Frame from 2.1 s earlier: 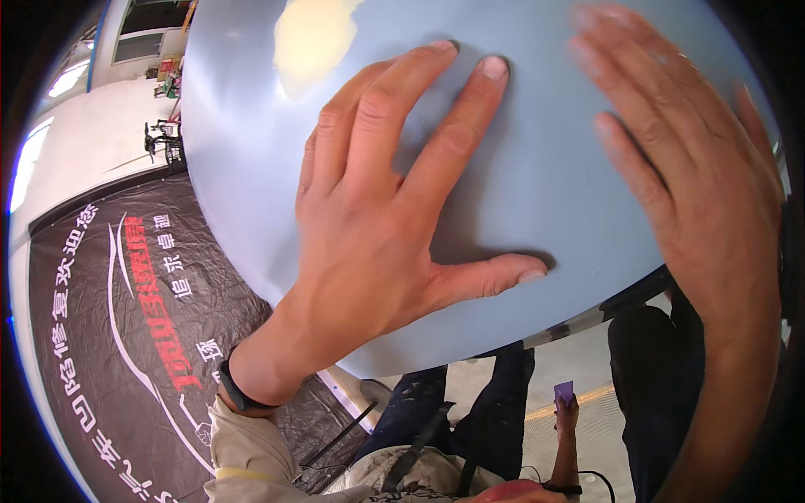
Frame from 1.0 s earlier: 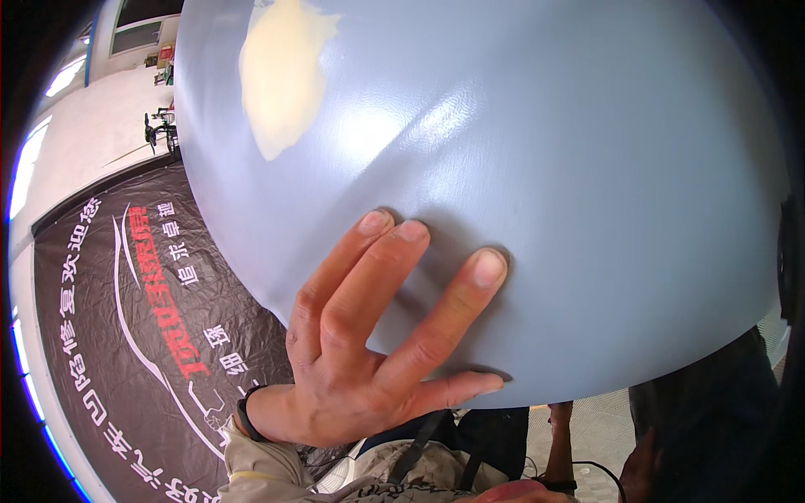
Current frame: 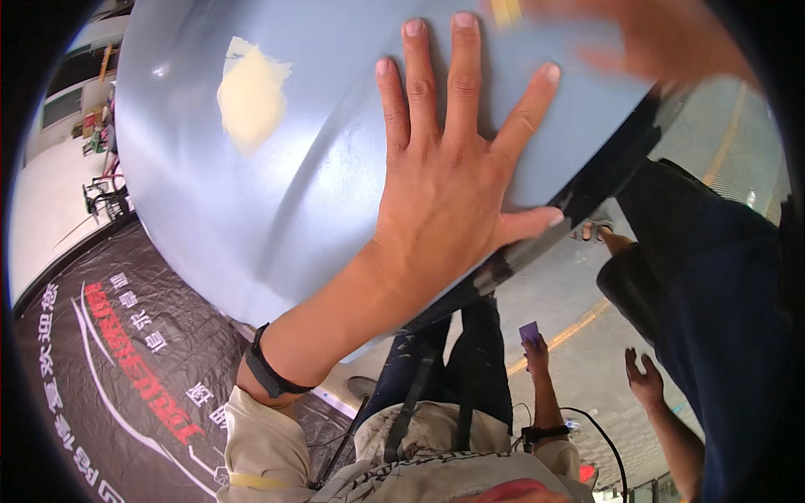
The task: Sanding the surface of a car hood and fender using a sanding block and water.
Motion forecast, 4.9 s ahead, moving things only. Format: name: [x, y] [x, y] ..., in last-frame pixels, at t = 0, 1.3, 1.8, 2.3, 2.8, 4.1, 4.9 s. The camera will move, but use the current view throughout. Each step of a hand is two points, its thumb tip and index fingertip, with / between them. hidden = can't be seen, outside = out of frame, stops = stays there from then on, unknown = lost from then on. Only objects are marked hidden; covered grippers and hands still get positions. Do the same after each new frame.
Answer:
purple sandpaper sheet: [530, 334] [456, 329] [275, 282] [165, 182] [176, 148] [149, 81] [158, 132]
left hand: [543, 193]/[539, 80] [337, 356]/[333, 347] [305, 358]/[305, 351] [260, 351]/[261, 342] [172, 219]/[173, 216] [165, 26]/[169, 20] [134, 90]/[140, 94]
right hand: [529, 337]/[532, 328] [447, 317]/[452, 309] [271, 289]/[276, 280] [169, 190]/[160, 176] [180, 157]/[172, 138] [146, 88]/[151, 84] [157, 125]/[163, 131]

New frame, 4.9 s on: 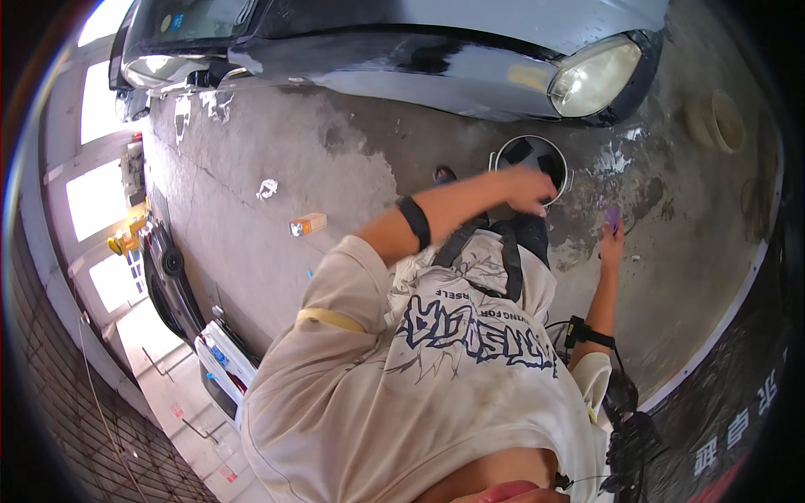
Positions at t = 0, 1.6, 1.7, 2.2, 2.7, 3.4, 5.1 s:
purple sandpaper sheet: [613, 220] [512, 143] [523, 126] [503, 86] [509, 100] [516, 87] [544, 138]
left hand: [539, 212]/[550, 195] [534, 14]/outside [534, 18]/[567, 1] [540, 23]/[572, 9] [531, 17]/outside [529, 20]/outside unknown
right hand: [603, 220]/[611, 212] [510, 143]/[515, 141] [517, 126]/[533, 127] [492, 83]/[520, 92] [507, 103]/[520, 88] [513, 94]/[525, 80] [528, 118]/[550, 132]

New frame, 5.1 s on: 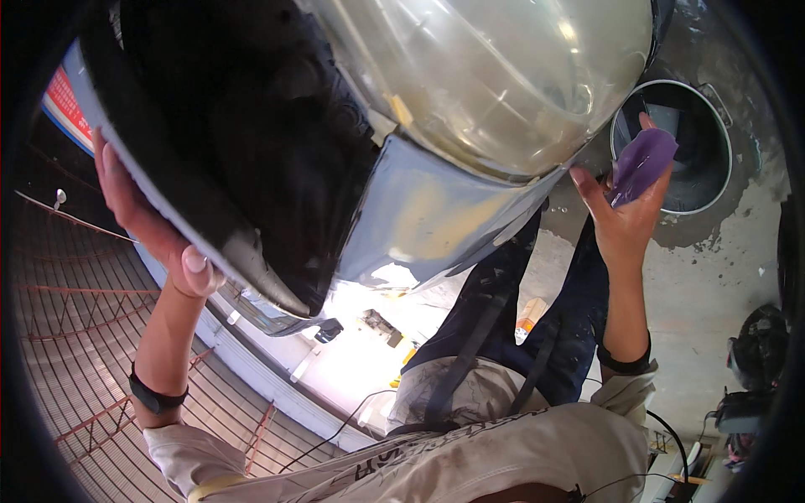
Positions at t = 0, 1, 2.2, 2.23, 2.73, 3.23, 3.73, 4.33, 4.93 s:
purple sandpaper sheet: [642, 166] hidden [512, 247] [509, 247] [481, 208] [490, 214] [491, 204] [498, 204] [493, 171]
right hand: [579, 171]/[637, 124] [660, 137]/[662, 132] [509, 218]/[503, 203] [507, 218]/[502, 203] [475, 190]/[468, 161] [475, 178]/[476, 158] [482, 180]/[476, 162] [482, 185]/[495, 175] [501, 180]/[496, 159]

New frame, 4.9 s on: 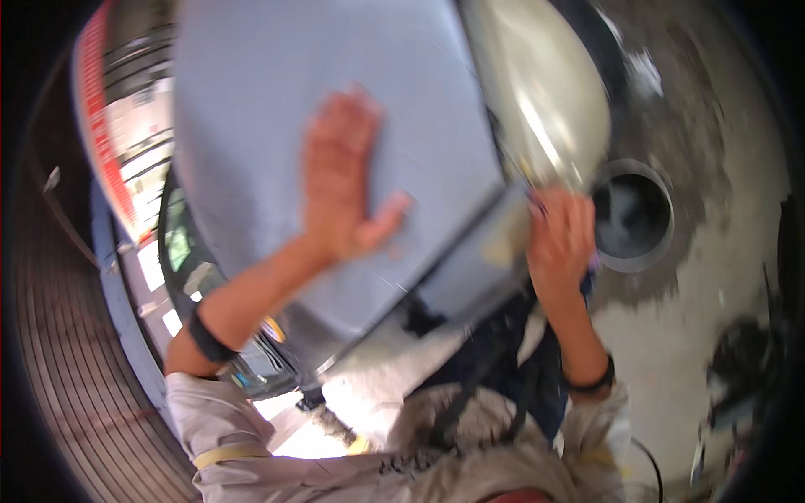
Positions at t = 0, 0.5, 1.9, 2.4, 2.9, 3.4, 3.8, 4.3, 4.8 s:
purple sandpaper sheet: [538, 204] [550, 222] [544, 218] [554, 223] [605, 211] [634, 247] [583, 230] [530, 241] [561, 233]
left hand: [402, 198]/[373, 105] [404, 190]/[373, 92] [403, 191]/[371, 91] [398, 192]/[363, 89] [390, 195]/[358, 94] unknown
right hand: [541, 210]/[542, 196] [547, 219]/[549, 207] [546, 214]/[548, 199] [551, 224]/[552, 213] [598, 203]/[603, 195] [618, 220]/[619, 217] [589, 205]/[588, 203] [559, 202]/[552, 202] [583, 188]/[576, 188]

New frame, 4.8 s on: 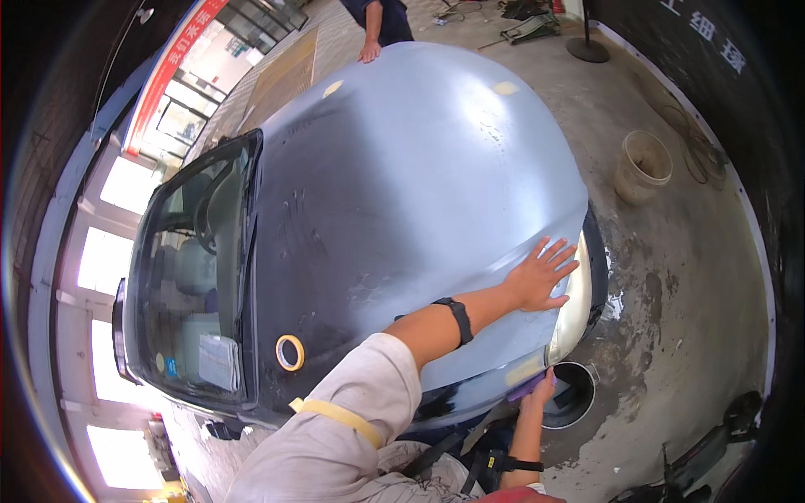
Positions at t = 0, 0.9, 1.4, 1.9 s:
purple sandpaper sheet: [525, 387] [553, 410] [541, 395] hidden
left hand: [565, 299]/[576, 261] [554, 297]/[567, 260] [553, 284]/[566, 247] [578, 277]/[581, 223]
right hand: [550, 365]/[544, 364] [560, 397]/[566, 396] [563, 396]/[568, 393] [520, 385]/[522, 383]

